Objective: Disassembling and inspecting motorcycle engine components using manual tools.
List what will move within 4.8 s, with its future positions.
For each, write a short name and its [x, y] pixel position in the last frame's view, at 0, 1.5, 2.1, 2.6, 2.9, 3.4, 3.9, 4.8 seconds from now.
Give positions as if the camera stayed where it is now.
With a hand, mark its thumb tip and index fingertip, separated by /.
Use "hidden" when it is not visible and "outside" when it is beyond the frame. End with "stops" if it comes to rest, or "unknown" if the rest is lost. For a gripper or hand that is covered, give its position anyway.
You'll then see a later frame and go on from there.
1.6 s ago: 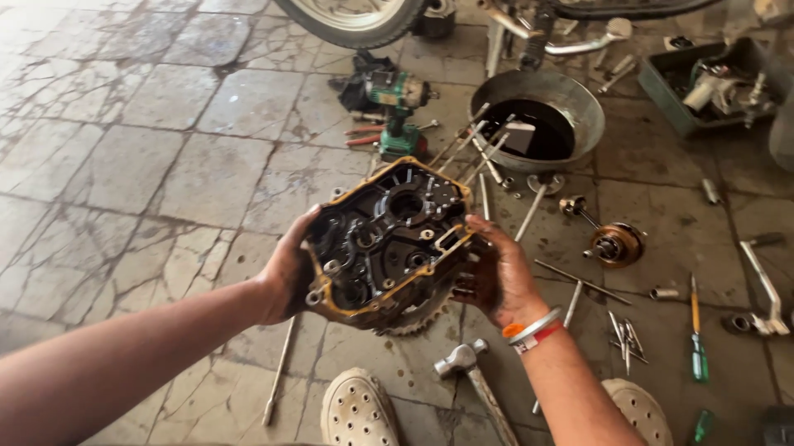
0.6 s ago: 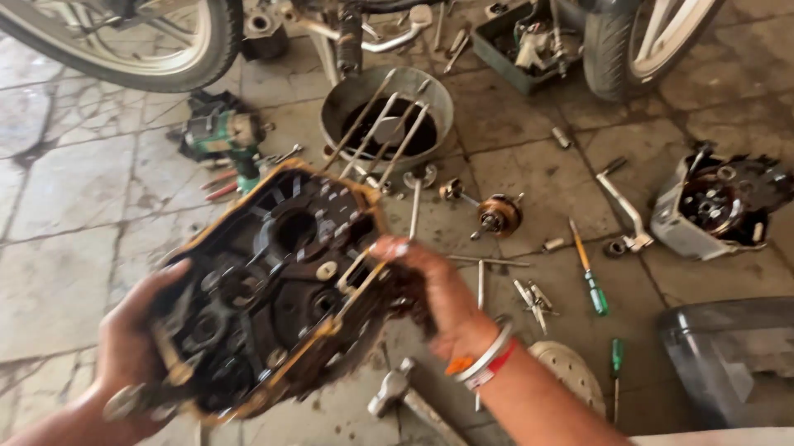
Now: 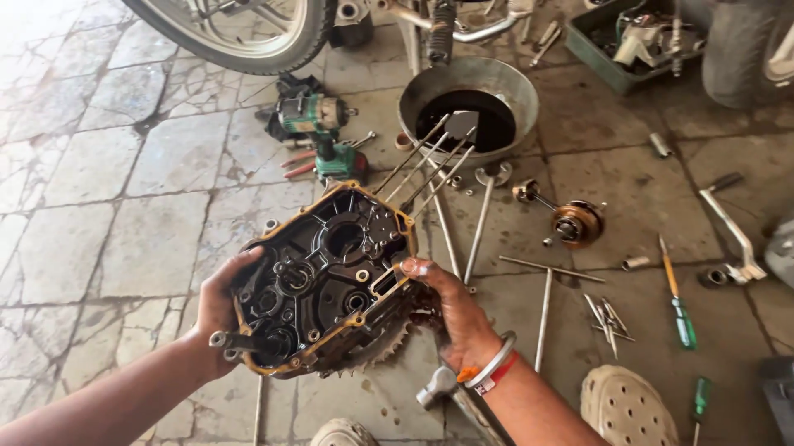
black crankcase half with long studs: [323, 280] [286, 288] stops
bunch of long steel bolts: [607, 322] [609, 307] [602, 298] [613, 304] [640, 298] [675, 307] [650, 294] hidden
steel T-handle socket wrench: [545, 310] [545, 310] [545, 310] [545, 310] [545, 310] [545, 310] [545, 310] [574, 314]
small green screwdriver: [700, 406] [700, 406] [700, 406] [700, 406] [700, 406] [700, 406] [700, 406] [724, 387]
right hand: [416, 265]/[397, 269] [607, 337]/[590, 291] [604, 334]/[594, 299] [615, 313]/[609, 294] [629, 288]/[625, 286] [659, 299]/[651, 292] [644, 303]/[636, 287] [708, 403]/[730, 420]

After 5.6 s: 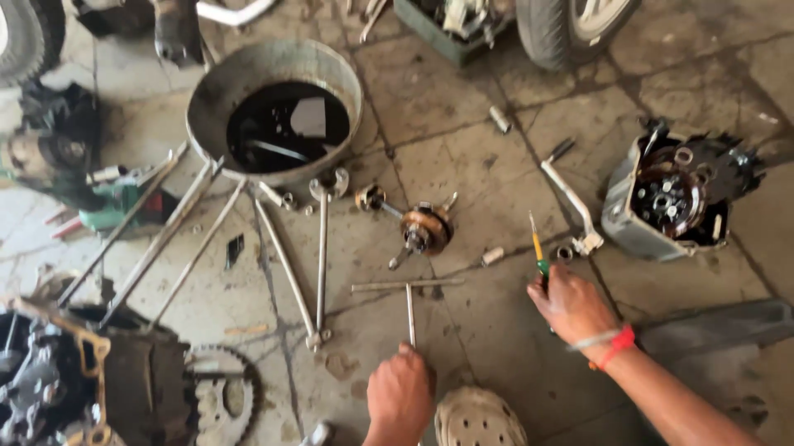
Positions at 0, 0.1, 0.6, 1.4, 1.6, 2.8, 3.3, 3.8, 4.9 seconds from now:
steel T-handle socket wrench: [411, 325] [409, 326] [470, 220] [476, 170] stops
green screwdriver with yellow shaft: [540, 258] [542, 231] [491, 167] stops
small green screwdriver: [552, 325] [553, 306] [523, 154] [512, 169] stops
V-shaped steel clutch holder tool: [304, 266] [304, 266] [304, 266] [304, 266] [322, 241] [314, 278] [522, 132] [503, 156] [481, 167]
round metal oil pan: [275, 111] [275, 111] [275, 111] [275, 111] [275, 111] [275, 111] [275, 111] [270, 106] [307, 67]
steel socket with extension bar: [275, 196] [275, 196] [275, 196] [275, 196] [275, 196] hidden hidden hidden [234, 182]
left hand: [416, 368]/[402, 346] [417, 368]/[403, 349] [509, 261]/[470, 247] [459, 206]/[445, 211] [359, 259]/[338, 272] [359, 336]/[349, 348] [530, 209]/[504, 218] [245, 160]/[253, 178] unknown
right hand: [531, 282]/[552, 281] [532, 263]/[552, 260] [513, 166]/[517, 170] [498, 265]/[485, 241] [512, 273]/[514, 256] [450, 272]/[446, 272] [504, 145]/[504, 159] [500, 161]/[515, 163] [260, 196]/[269, 184]

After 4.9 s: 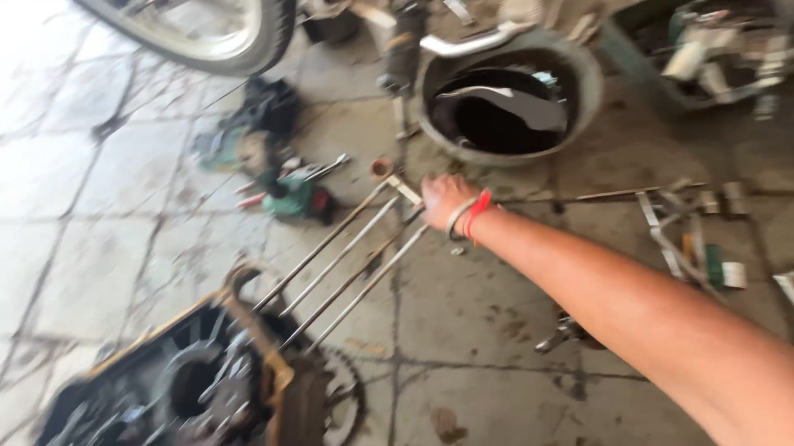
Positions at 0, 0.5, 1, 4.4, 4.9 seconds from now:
long steel T-handle socket wrench: hidden hidden hidden [37, 286] [248, 279]
steel socket with extension bar: [407, 192] [462, 223] outside hidden hidden
ball-peen hammer: hidden outside [457, 413] [774, 239] [774, 239]
green cordless impact wrench: [263, 173] [263, 173] [263, 173] [295, 124] [721, 60]
right hand: [420, 207]/[432, 196] [488, 233]/[500, 255] [792, 267]/outside [266, 134]/[297, 95] [790, 93]/outside

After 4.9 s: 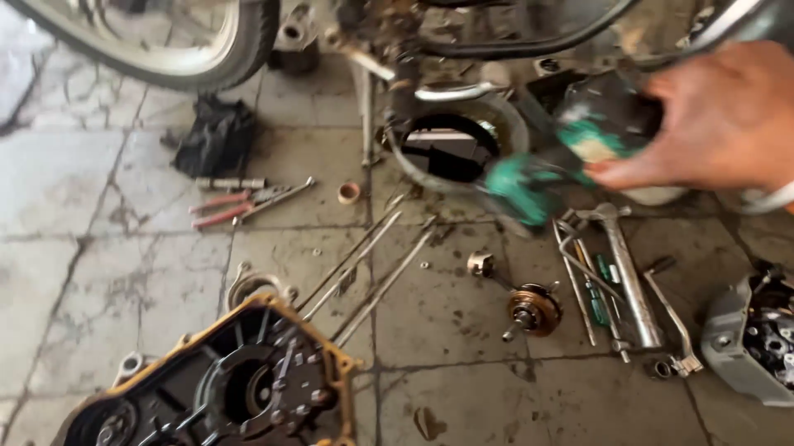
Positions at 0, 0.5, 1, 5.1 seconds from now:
long steel T-handle socket wrench: [220, 329] [437, 302] [603, 282] hidden
green cordless impact wrench: [583, 155] [782, 217] [729, 218] hidden
red-handled pliers bunched with spanner and socket bar: [236, 204] [236, 204] [236, 204] [461, 194]
right hand: [624, 178]/[665, 133] [777, 210]/outside [726, 195]/[765, 206] [484, 230]/[488, 224]

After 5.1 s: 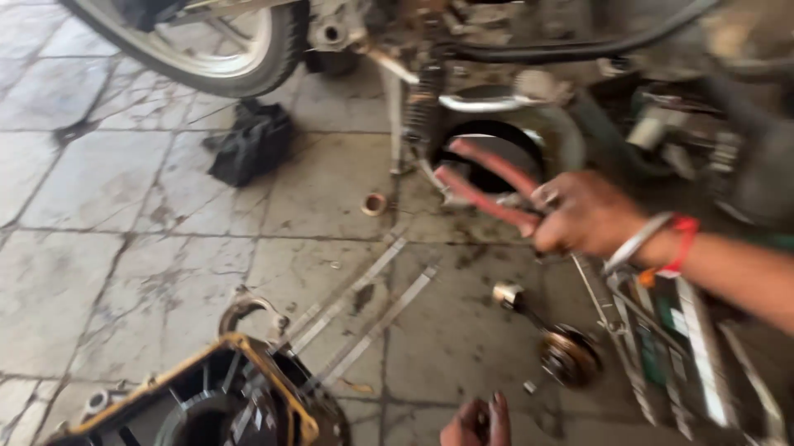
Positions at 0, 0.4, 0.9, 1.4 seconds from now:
bunch of long steel bolts: hidden outside outside [535, 443]
red-handled pliers bunched with spanner and socket bar: [515, 192] outside [774, 283] [741, 267]
left hand: [495, 402]/[483, 426] [586, 435]/outside [571, 437]/outside [554, 421]/outside
right hand: [537, 238]/[544, 231] outside [792, 306]/outside [758, 298]/[767, 299]

